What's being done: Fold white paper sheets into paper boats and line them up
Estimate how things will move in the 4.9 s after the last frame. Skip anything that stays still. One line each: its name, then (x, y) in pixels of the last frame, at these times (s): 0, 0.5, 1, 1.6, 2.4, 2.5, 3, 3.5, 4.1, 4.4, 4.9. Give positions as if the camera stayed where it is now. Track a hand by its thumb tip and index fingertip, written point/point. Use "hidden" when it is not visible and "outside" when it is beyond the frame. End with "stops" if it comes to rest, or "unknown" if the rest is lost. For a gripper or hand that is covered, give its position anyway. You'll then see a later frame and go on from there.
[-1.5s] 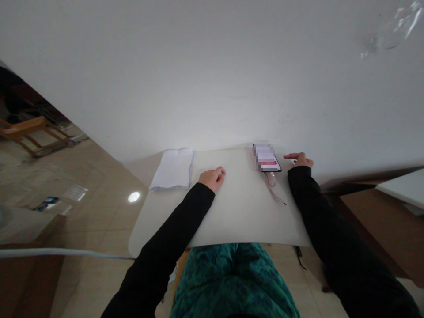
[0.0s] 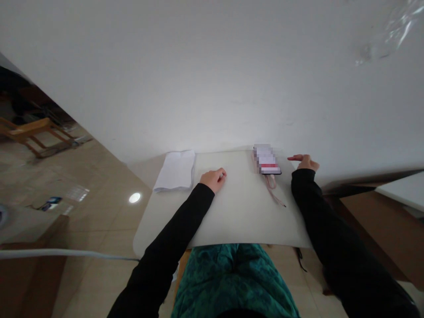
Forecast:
white paper sheet: (176, 170) (176, 170) (176, 170) (176, 170) (176, 170) (176, 170) (179, 167) (180, 168) (197, 158) (208, 151) (218, 165)
left hand: (224, 176)/(225, 176) (189, 151)/(189, 151) (193, 165)/(187, 166) (191, 165)/(185, 164) (192, 166)/(185, 164) (192, 166)/(186, 165) (187, 163)/(185, 167) (185, 166)/(184, 168) unknown
right hand: (306, 156)/(293, 157) (263, 140)/(253, 151) (236, 160)/(232, 171) (237, 159)/(233, 169) (237, 159)/(233, 169) (237, 159)/(233, 169) (237, 159)/(233, 169) (237, 159)/(233, 169) (237, 158)/(233, 169) (230, 164)/(224, 163) (228, 165)/(227, 162)

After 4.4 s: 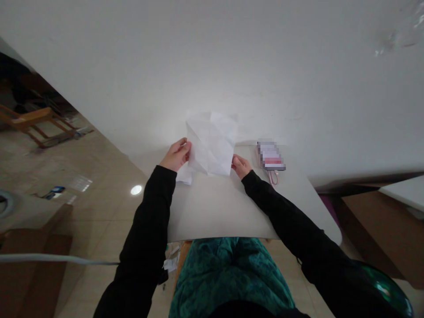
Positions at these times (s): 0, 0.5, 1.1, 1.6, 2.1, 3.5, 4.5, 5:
white paper sheet: (211, 144) (221, 158) (224, 168) (231, 159) (227, 163) (226, 164) (233, 174) (232, 174)
left hand: (191, 142)/(191, 144) (202, 153)/(200, 153) (219, 166)/(214, 159) (214, 166)/(207, 148) (221, 173)/(220, 168) (222, 167)/(218, 159) (228, 171)/(225, 161) (231, 173)/(229, 167)
right hand: (233, 159)/(226, 157) (231, 159)/(230, 157) (235, 167)/(235, 165) (243, 160)/(244, 156) (242, 160)/(240, 155) (234, 166)/(238, 168) (238, 160)/(242, 163) (238, 161)/(243, 163)

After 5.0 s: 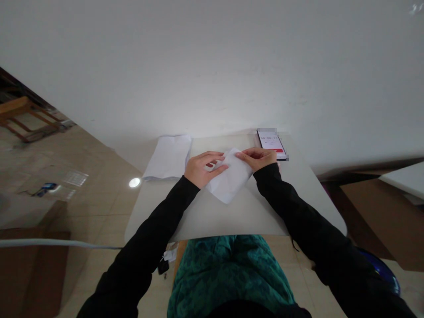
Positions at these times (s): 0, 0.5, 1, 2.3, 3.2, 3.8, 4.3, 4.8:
white paper sheet: (228, 176) (225, 181) (226, 181) (226, 183) (241, 159) (241, 158) (240, 161) (229, 179)
left hand: (227, 168)/(225, 161) (227, 164)/(222, 166) (227, 165)/(220, 167) (227, 164)/(219, 168) (222, 159)/(214, 160) (217, 155)/(209, 162) (218, 157)/(214, 149) (232, 171)/(224, 163)
right hand: (235, 153)/(240, 156) (229, 158)/(233, 162) (230, 159)/(232, 162) (229, 159)/(230, 164) (262, 136)/(260, 140) (265, 135)/(262, 141) (264, 137)/(262, 139) (235, 154)/(234, 156)

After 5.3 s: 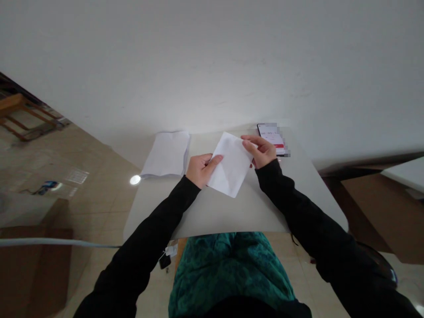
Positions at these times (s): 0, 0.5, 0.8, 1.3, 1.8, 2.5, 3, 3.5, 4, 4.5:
white paper sheet: (231, 164) (225, 158) (225, 158) (227, 161) (229, 162) (220, 156) (218, 153) (217, 152) (213, 150) (208, 148)
left hand: (224, 157)/(213, 171) (219, 154)/(213, 163) (223, 157)/(213, 167) (224, 158)/(211, 171) (226, 160)/(212, 172) (218, 154)/(209, 167) (214, 152)/(205, 168) (212, 152)/(205, 166) (209, 150)/(204, 163) (201, 146)/(197, 163)
right hand: (240, 144)/(240, 146) (232, 153)/(233, 169) (232, 153)/(233, 162) (241, 144)/(242, 149) (250, 138)/(248, 144) (229, 154)/(230, 162) (227, 156)/(227, 164) (228, 156)/(225, 165) (224, 159)/(225, 169) (224, 161)/(227, 170)

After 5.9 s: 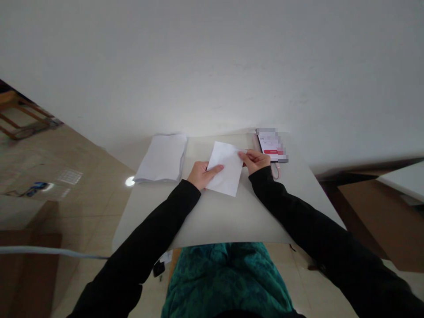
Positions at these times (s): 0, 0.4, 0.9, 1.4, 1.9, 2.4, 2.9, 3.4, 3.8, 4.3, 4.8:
white paper sheet: (225, 169) (229, 171) (220, 161) (220, 154) (220, 169) (228, 173) (229, 178) (229, 180) (230, 182) (227, 179) (227, 180)
left hand: (223, 167)/(217, 177) (223, 166)/(219, 180) (209, 156)/(209, 170) (212, 160)/(205, 144) (215, 163)/(220, 165) (223, 167)/(222, 167) (226, 168)/(219, 162) (224, 166)/(221, 166) (224, 168)/(222, 168) (220, 164)/(218, 167) (218, 163)/(216, 166)
right hand: (239, 152)/(239, 156) (252, 146)/(248, 156) (233, 165)/(227, 157) (233, 162)/(228, 161) (231, 163)/(233, 169) (231, 163)/(232, 165) (232, 164)/(233, 168) (232, 167)/(233, 171) (232, 167)/(232, 171) (229, 170)/(232, 155) (234, 161)/(231, 161)

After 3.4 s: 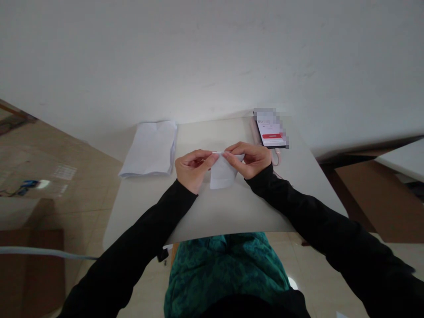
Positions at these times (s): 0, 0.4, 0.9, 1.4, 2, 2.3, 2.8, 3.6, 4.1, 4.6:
white paper sheet: (223, 171) (224, 174) (221, 171) (221, 171) (229, 157) (233, 151) (225, 160) (215, 161) (211, 158) (210, 155)
left hand: (217, 156)/(214, 155) (217, 158)/(215, 158) (212, 153)/(210, 157) (211, 153)/(208, 156) (222, 163)/(209, 156) (222, 162)/(213, 160) (223, 160)/(218, 152) (215, 156)/(209, 171) (211, 153)/(204, 169) (208, 151)/(202, 167)
right hand: (226, 156)/(227, 161) (226, 157)/(226, 161) (223, 160)/(226, 143) (228, 149)/(225, 149) (235, 140)/(236, 141) (241, 135)/(242, 135) (232, 144)/(232, 145) (219, 155)/(223, 156) (216, 157)/(218, 165) (212, 161)/(214, 172)

